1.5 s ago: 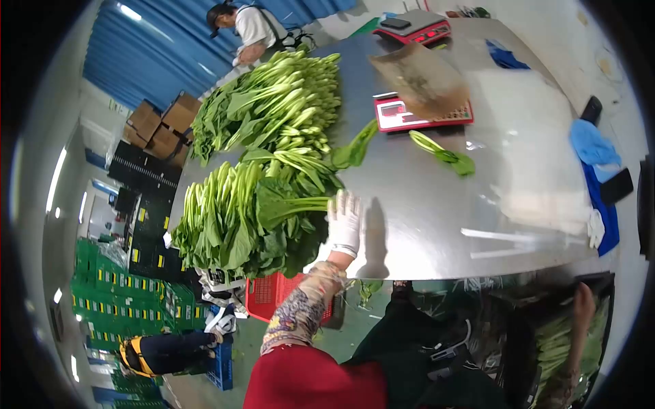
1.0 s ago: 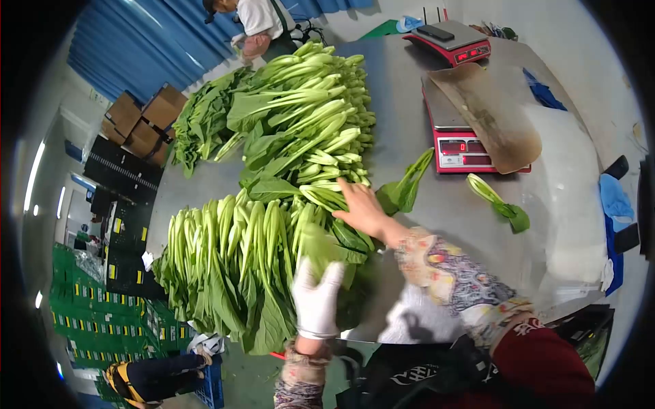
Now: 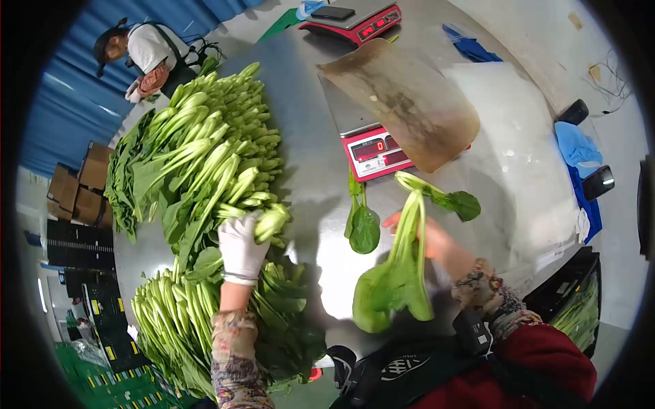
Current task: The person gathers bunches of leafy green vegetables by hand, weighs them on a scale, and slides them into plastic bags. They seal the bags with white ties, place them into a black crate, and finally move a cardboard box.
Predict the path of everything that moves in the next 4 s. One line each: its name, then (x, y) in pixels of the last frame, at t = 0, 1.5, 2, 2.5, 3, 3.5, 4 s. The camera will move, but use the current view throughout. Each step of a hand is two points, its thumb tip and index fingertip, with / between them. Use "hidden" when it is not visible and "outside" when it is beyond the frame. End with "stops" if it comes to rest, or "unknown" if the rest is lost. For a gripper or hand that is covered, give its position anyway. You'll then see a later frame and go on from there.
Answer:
bunch of leafy greens: (399, 266) (403, 121) (401, 101) (392, 107) (392, 107) (392, 107) (411, 110)
handful of leafy greens: hidden (245, 328) (210, 332) (201, 335) (216, 351) (465, 132) (423, 111)
left hand: (266, 232)/(259, 212) (407, 129)/(401, 106) (238, 320)/(194, 321) (223, 333)/(198, 327) (282, 362)/(237, 339) (420, 192)/(389, 151) (313, 248)/(311, 241)
right hand: (399, 213)/(387, 224) (426, 159)/(429, 94) (365, 116)/(357, 82) (199, 325)/(209, 320) (250, 368)/(241, 330) (412, 82)/(416, 56) (385, 87)/(388, 64)

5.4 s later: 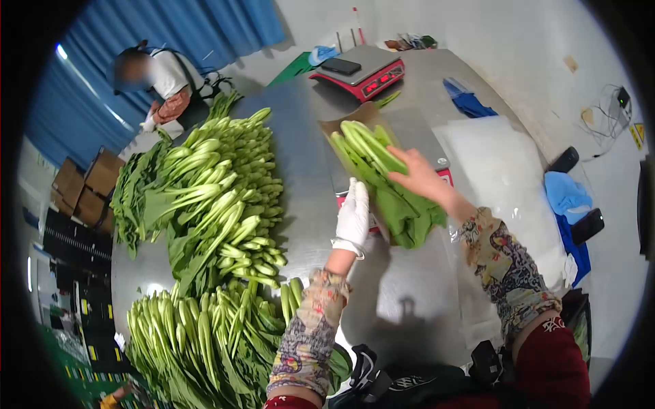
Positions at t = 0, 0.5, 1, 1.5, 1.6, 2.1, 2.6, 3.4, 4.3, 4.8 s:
brown translucent plastic sheet: (370, 174) (451, 232) (550, 337) (520, 342) (517, 346) (522, 253) (596, 239) (415, 341) (405, 224) (397, 182)
bunch of leafy greens: (387, 182) (451, 220) (550, 342) (509, 336) (512, 329) (506, 276) (587, 237) (408, 301) (393, 236) (376, 294)
clear plastic bag: hidden hidden (478, 267) (506, 271) (501, 277) (502, 281) (557, 257) (441, 336) (396, 223) (389, 332)
white sealing strip: hidden hidden hidden hidden hidden hidden hidden hidden (506, 129) (465, 350)
left hand: (361, 185)/(356, 183) (398, 215)/(412, 204) (481, 303)/(478, 297) (507, 305)/(508, 302) (508, 298)/(510, 295) (535, 325)/(540, 315) (488, 308)/(484, 285) (408, 379)/(435, 354) (367, 273)/(374, 242) (373, 390)/(365, 378)
right hand: (390, 178)/(391, 145) (461, 237)/(462, 210) (539, 384)/(556, 360) (519, 376)/(531, 356) (522, 363)/(534, 342) (523, 308)/(534, 287) (588, 294)/(604, 276) outside/(461, 394) unknown

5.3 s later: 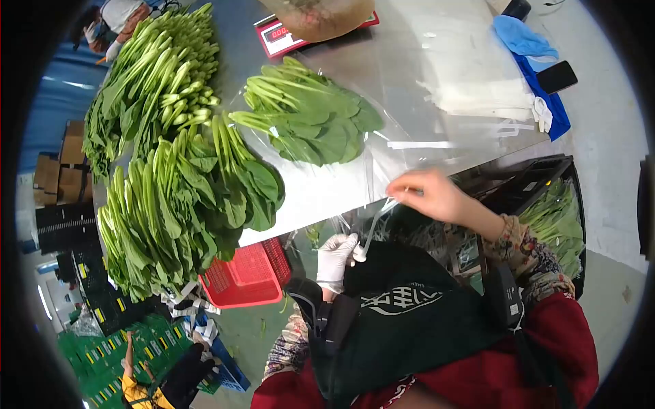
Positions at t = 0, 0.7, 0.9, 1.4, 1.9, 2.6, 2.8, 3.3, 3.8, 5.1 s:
bunch of leafy greens: (307, 115) (307, 115) (308, 126) (311, 130) (310, 129) (463, 65) (600, 193) (589, 246) hidden hidden
clear plastic bag: (327, 148) (326, 146) (327, 158) (324, 155) (307, 130) (480, 69) (593, 187) (560, 233) stops
white sealing strip: (377, 223) (407, 212) hidden hidden hidden hidden hidden hidden hidden hidden
large bunch of leafy greens: hidden hidden hidden hidden hidden hidden hidden hidden (180, 185) (114, 151)
left hand: (355, 234)/(358, 244) (349, 240)/(353, 248) (317, 279)/(322, 275) (297, 223)/(293, 218) (279, 188)/(260, 167) (459, 157)/(457, 147) (553, 208)/(553, 207) (543, 142)/(551, 147) (211, 157)/(194, 153) (137, 183)/(98, 185)
right hand: (397, 198)/(391, 190) (434, 246)/(434, 239) (489, 278)/(487, 274) (400, 159)/(393, 153) (376, 128)/(378, 130) (605, 135)/(604, 146) unknown

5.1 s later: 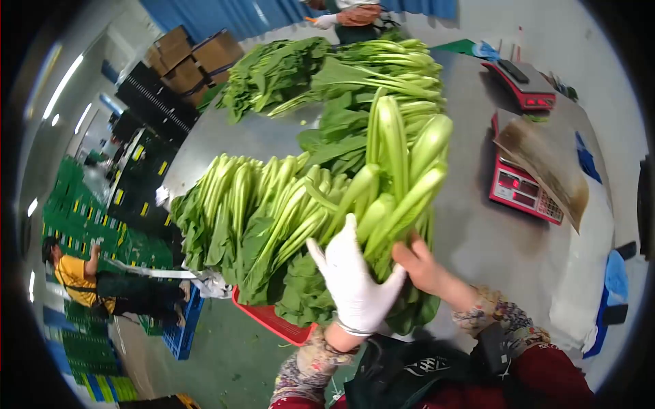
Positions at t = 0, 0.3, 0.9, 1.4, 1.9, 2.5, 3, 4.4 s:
large bunch of leafy greens: (389, 194) (493, 274) (499, 275) (595, 213) (537, 235) (491, 280) (490, 287) (540, 249)
left hand: (396, 262)/(350, 217) (493, 282)/(474, 261) (486, 268)/(474, 250) (585, 251)/(578, 204) (518, 274)/(504, 244) (470, 254)/(467, 251) (460, 273)/(464, 261) (522, 242)/(518, 227)
right hand: (388, 248)/(383, 213) (494, 264)/(484, 264) (495, 275)/(492, 267) (600, 230)/(592, 208) (534, 259)/(527, 240) (490, 256)/(495, 245) (504, 245)/(498, 237) (528, 281)/(539, 232)

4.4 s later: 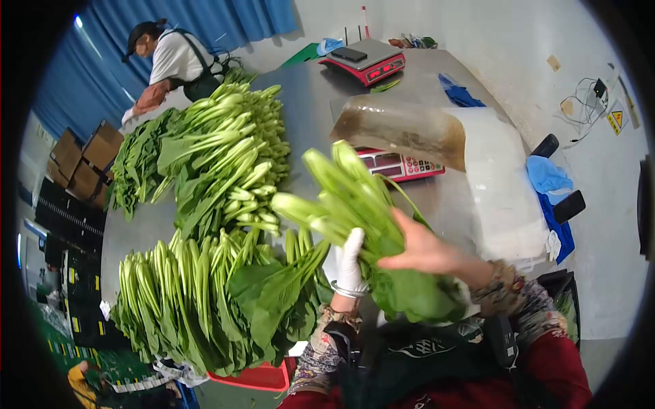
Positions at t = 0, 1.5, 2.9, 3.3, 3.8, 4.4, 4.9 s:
brown translucent plastic sheet: (401, 131) (401, 131) (371, 179) (380, 237) (534, 290) (520, 307) (502, 252)
large bunch of leafy greens: (374, 230) (398, 121) (384, 164) (402, 227) (540, 290) (531, 302) (509, 255)
clear plastic bag: hidden hidden hidden hidden (470, 244) (494, 236) (495, 246)
left hand: (358, 230)/(358, 213) (314, 251)/(262, 233) (360, 184)/(362, 190) (374, 246)/(375, 251) (470, 268)/(469, 264) (485, 257)/(487, 254) (513, 300)/(516, 297)
right hand: (382, 264)/(380, 207) (356, 152)/(354, 146) (390, 178)/(387, 164) (416, 263)/(401, 232) (542, 345)/(554, 313) (522, 342)/(532, 315) (501, 283)/(513, 258)

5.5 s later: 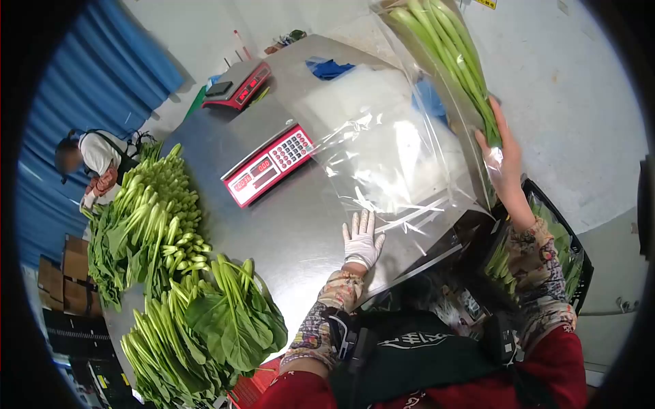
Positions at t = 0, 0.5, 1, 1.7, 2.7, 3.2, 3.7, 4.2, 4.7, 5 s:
brown translucent plastic sheet: (450, 87) (310, 244) (191, 256) hidden (255, 169) stops
large bunch of leafy greens: (450, 66) (308, 234) (203, 237) (246, 183) (289, 253) (288, 264) stops
clear plastic bag: (409, 128) (330, 249) (220, 233) (230, 156) (318, 269) (316, 288) (314, 273) (313, 280) (293, 273) (289, 267)
white sealing strip: (430, 264) (364, 251) (256, 223) (199, 66) (387, 281) hidden hidden hidden hidden hidden
left hand: (383, 235)/(370, 213) (359, 275)/(365, 253) (207, 268)/(235, 241) (219, 186)/(221, 169) (352, 322)/(363, 326) (321, 353)/(330, 362) (321, 344)/(325, 329) (327, 348)/(326, 327) (285, 327)/(297, 324) (274, 320)/(292, 324)
right hand: (479, 135)/(490, 101) (347, 262)/(334, 228) (232, 279)/(218, 263) outside (375, 334)/(366, 329) (495, 323)/(494, 320) (388, 262)/(382, 258) (374, 268)/(367, 264) (361, 258)/(363, 260) (344, 251)/(348, 256)

